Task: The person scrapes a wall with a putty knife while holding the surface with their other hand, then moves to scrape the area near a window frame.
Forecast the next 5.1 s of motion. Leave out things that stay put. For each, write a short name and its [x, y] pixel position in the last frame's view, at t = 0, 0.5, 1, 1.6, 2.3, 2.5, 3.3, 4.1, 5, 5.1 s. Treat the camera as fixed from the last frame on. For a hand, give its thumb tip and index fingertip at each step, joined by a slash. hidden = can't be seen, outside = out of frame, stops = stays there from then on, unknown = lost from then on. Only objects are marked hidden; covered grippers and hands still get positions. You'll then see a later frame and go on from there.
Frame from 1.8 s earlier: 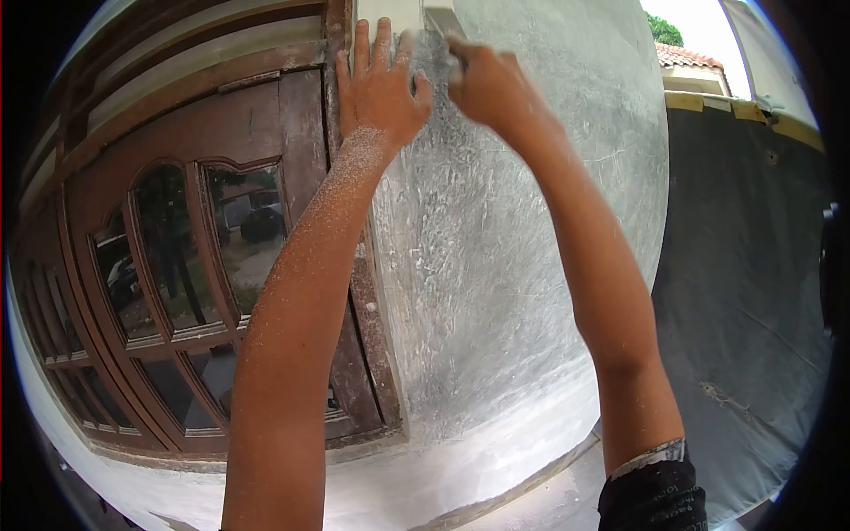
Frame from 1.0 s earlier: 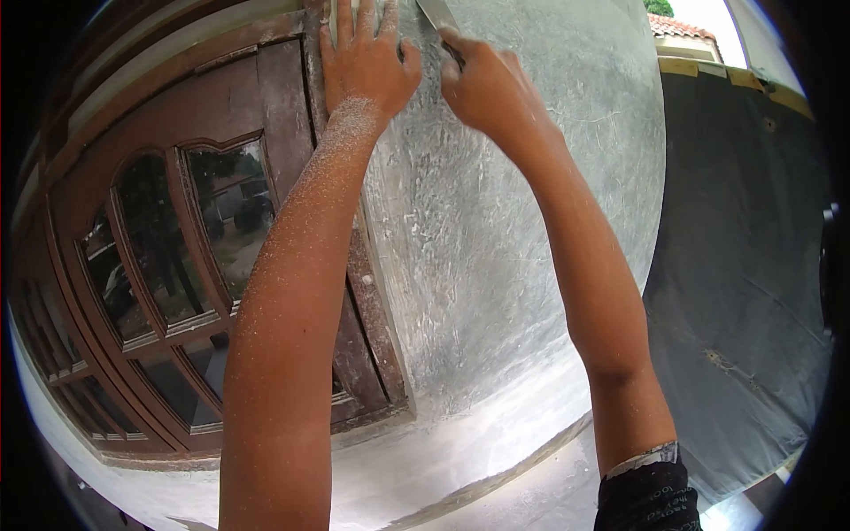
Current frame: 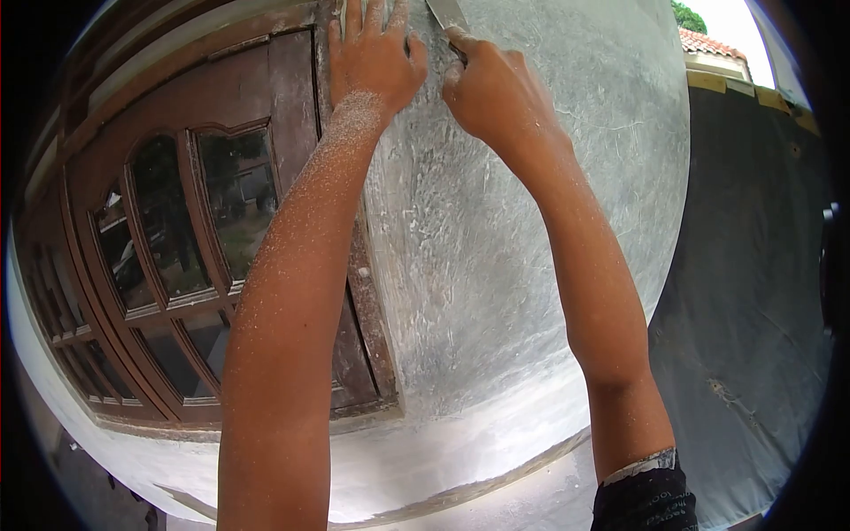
metal putty knife: [453, 28] [458, 19] [467, 32] [464, 18] [469, 24] [473, 31] [480, 26] [480, 25] [467, 24] [461, 11]
right hand: [462, 71]/[456, 36] [468, 55]/[465, 33] [470, 72]/[463, 33] [473, 50]/[469, 28] [478, 59]/[471, 32] [481, 72]/[473, 36] [488, 55]/[480, 28] [488, 54]/[485, 26] [476, 62]/[467, 29] [469, 45]/[461, 14]

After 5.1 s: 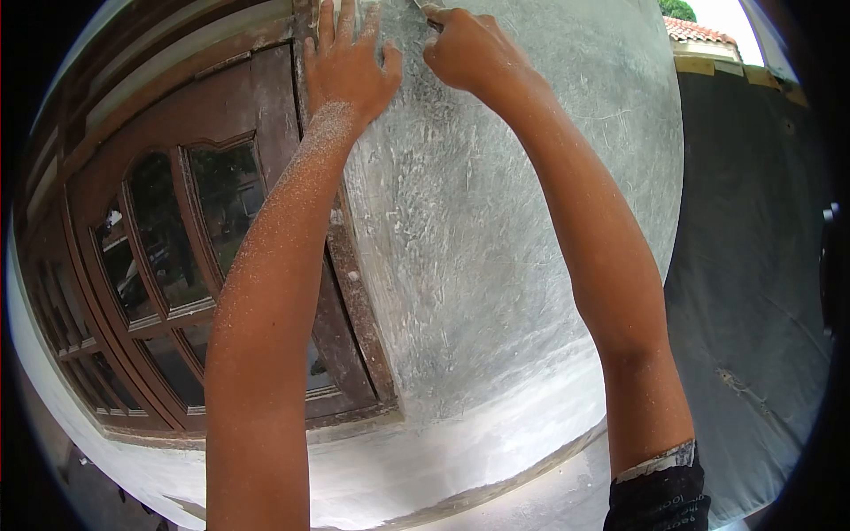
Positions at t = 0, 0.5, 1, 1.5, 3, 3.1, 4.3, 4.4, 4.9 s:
metal putty knife: [430, 12] [427, 19] [422, 16] [412, 3] [420, 14] [420, 21] [427, 8] [425, 12] [434, 16]
left hand: [380, 51]/[364, 19] [370, 51]/[361, 17] [372, 46]/[363, 12] [371, 46]/[362, 15] [369, 51]/[361, 17] [370, 52]/[362, 17] [373, 50]/[364, 19] [374, 49]/[364, 19] [382, 42]/[372, 2]
right hand: [440, 45]/[431, 16] [435, 66]/[427, 32] [423, 57]/[421, 31] [419, 36]/[412, 4] [425, 60]/[417, 25] [426, 63]/[421, 29] [430, 30]/[424, 1] [431, 42]/[426, 11] [442, 58]/[433, 22]

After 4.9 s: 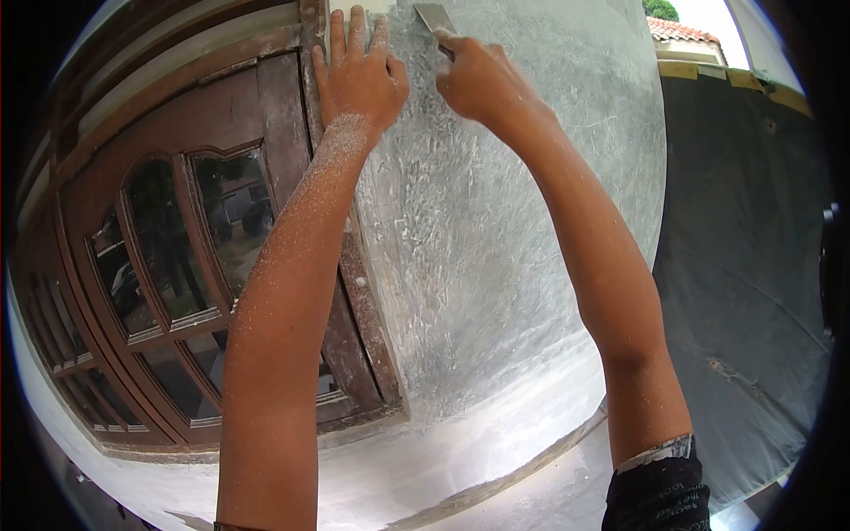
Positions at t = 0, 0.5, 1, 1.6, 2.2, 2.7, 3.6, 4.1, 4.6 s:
metal putty knife: [441, 31] [433, 18] [439, 36] [440, 19] [445, 15] [445, 24] [452, 18] [453, 36] [447, 14]
left hand: [389, 54]/[380, 14] [381, 61]/[371, 26] [381, 61]/[371, 27] [381, 61]/[368, 24] [381, 61]/[367, 26] [383, 62]/[369, 22] [388, 57]/[382, 15] unknown
right hand: [448, 72]/[439, 36] [443, 47]/[431, 14] [450, 80]/[441, 48] [449, 54]/[441, 19] [457, 43]/[444, 13] [455, 64]/[444, 30] [461, 55]/[450, 22] [466, 70]/[454, 38] [453, 53]/[443, 19]

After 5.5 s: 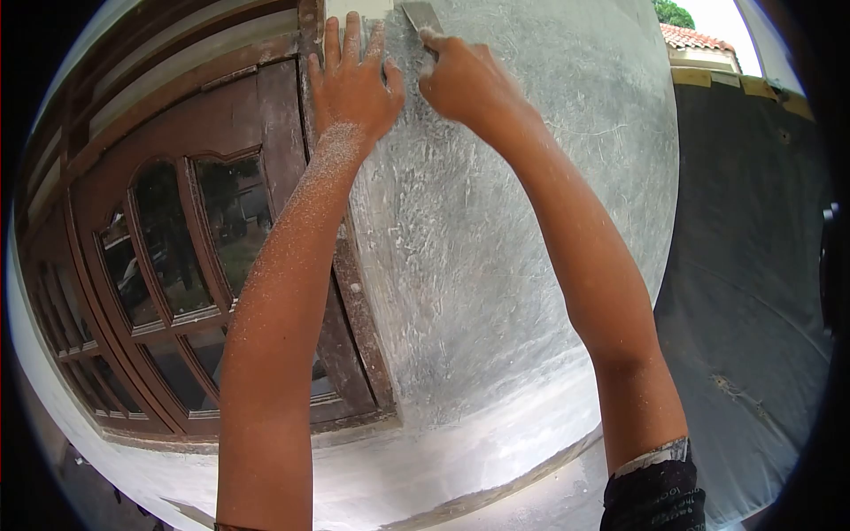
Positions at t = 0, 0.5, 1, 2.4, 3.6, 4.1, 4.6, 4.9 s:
metal putty knife: [428, 28] [414, 14] [412, 13] [419, 19] [424, 21] [423, 10] [429, 29] [431, 25]
right hand: [437, 74]/[431, 38] [405, 55]/[418, 33] [402, 59]/[414, 35] [423, 52]/[418, 20] [428, 61]/[425, 37] [427, 50]/[421, 23] [439, 67]/[432, 31] [438, 61]/[433, 27]

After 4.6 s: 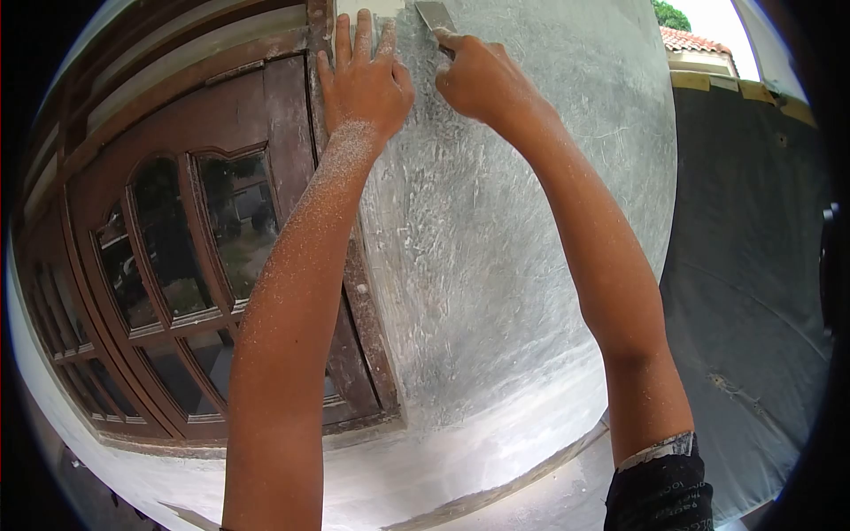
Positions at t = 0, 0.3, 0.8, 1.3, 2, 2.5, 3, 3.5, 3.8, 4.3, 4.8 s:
metal putty knife: [441, 29] [443, 25] [445, 16] [449, 20] [453, 23] [454, 14] [456, 21] [461, 21] [461, 28] [458, 9] [459, 19]
right hand: [452, 67]/[444, 31] [450, 61]/[444, 27] [452, 47]/[447, 16] [462, 59]/[449, 32] [464, 58]/[452, 27] [461, 44]/[452, 15] [465, 56]/[458, 28] [471, 48]/[462, 15] [469, 60]/[458, 25] [468, 38]/[457, 8] [465, 48]/[452, 19]

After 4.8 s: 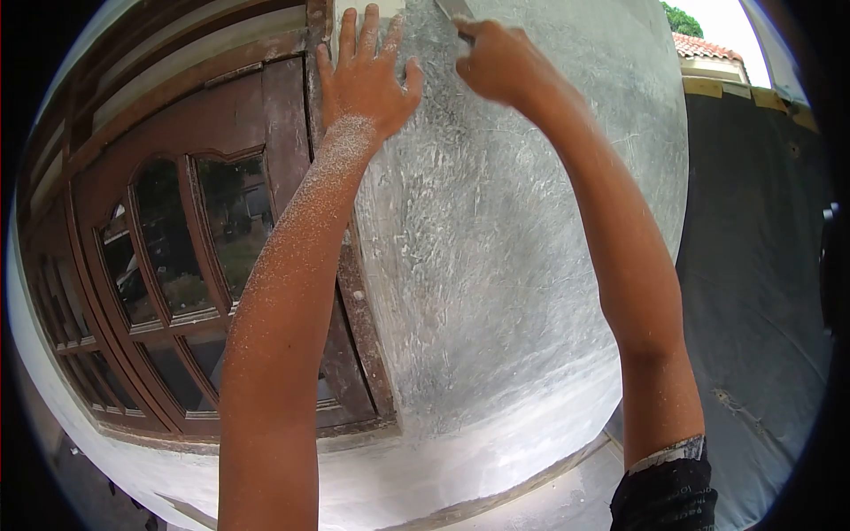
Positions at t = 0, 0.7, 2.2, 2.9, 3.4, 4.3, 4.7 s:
metal putty knife: [461, 19] [455, 20] [443, 12] [438, 12] [434, 8] [432, 12] [442, 13]
right hand: [466, 49]/[454, 19] [466, 60]/[454, 24] [452, 39]/[443, 9] [445, 48]/[439, 15] [436, 25]/[438, 11] [438, 48]/[433, 13] [447, 46]/[440, 12]

